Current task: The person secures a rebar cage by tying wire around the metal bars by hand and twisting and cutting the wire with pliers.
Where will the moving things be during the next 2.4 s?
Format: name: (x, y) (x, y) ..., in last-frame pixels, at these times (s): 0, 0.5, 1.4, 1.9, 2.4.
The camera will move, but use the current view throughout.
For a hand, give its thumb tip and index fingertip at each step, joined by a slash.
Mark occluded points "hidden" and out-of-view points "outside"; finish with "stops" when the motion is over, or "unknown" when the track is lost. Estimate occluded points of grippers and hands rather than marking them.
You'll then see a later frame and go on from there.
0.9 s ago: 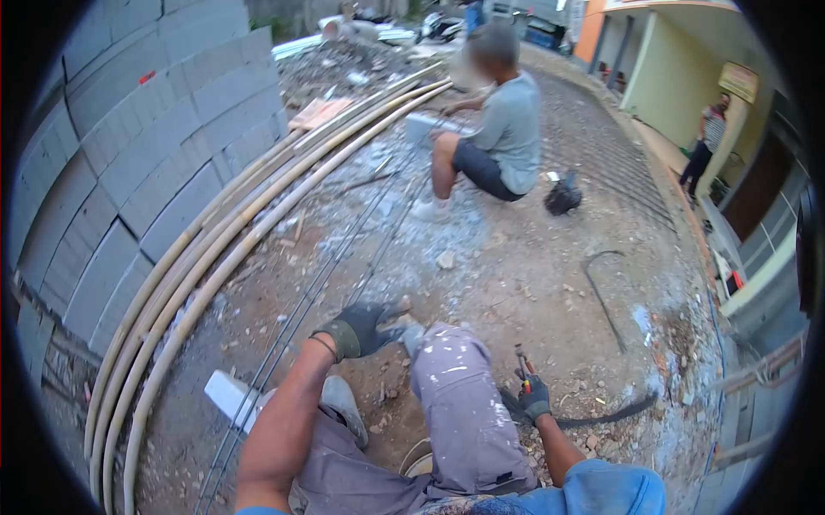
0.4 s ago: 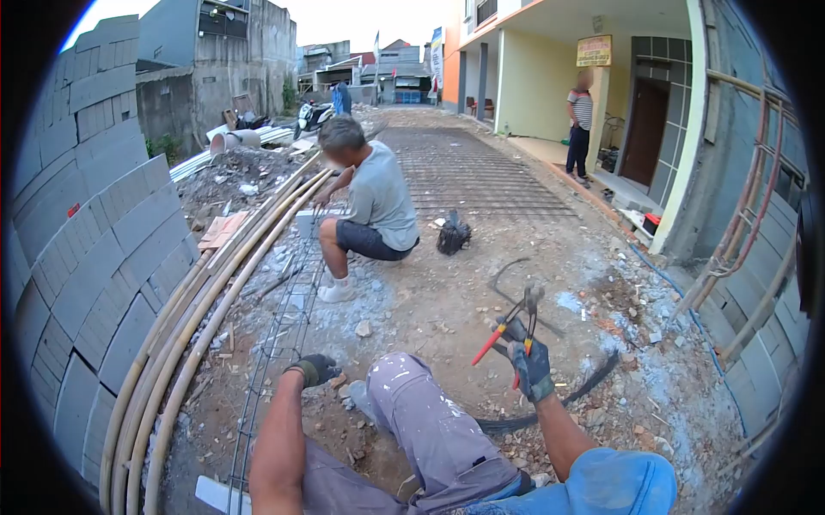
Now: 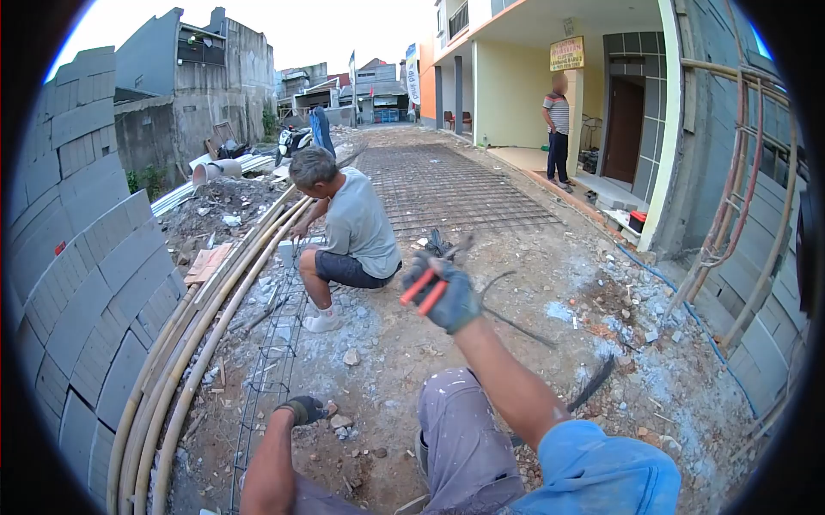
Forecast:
red-handled pliers: (436, 273) (371, 316) (369, 342) (361, 342) (362, 342)
left hand: (328, 414)/(322, 409) (343, 430)/(343, 419) (326, 420)/(332, 420) (307, 426)/(312, 431) (302, 446)/(306, 442)
right hand: (436, 265)/(421, 256) (358, 318)/(362, 322) (357, 343)/(357, 347) (348, 347)/(349, 348) (350, 345)/(348, 347)

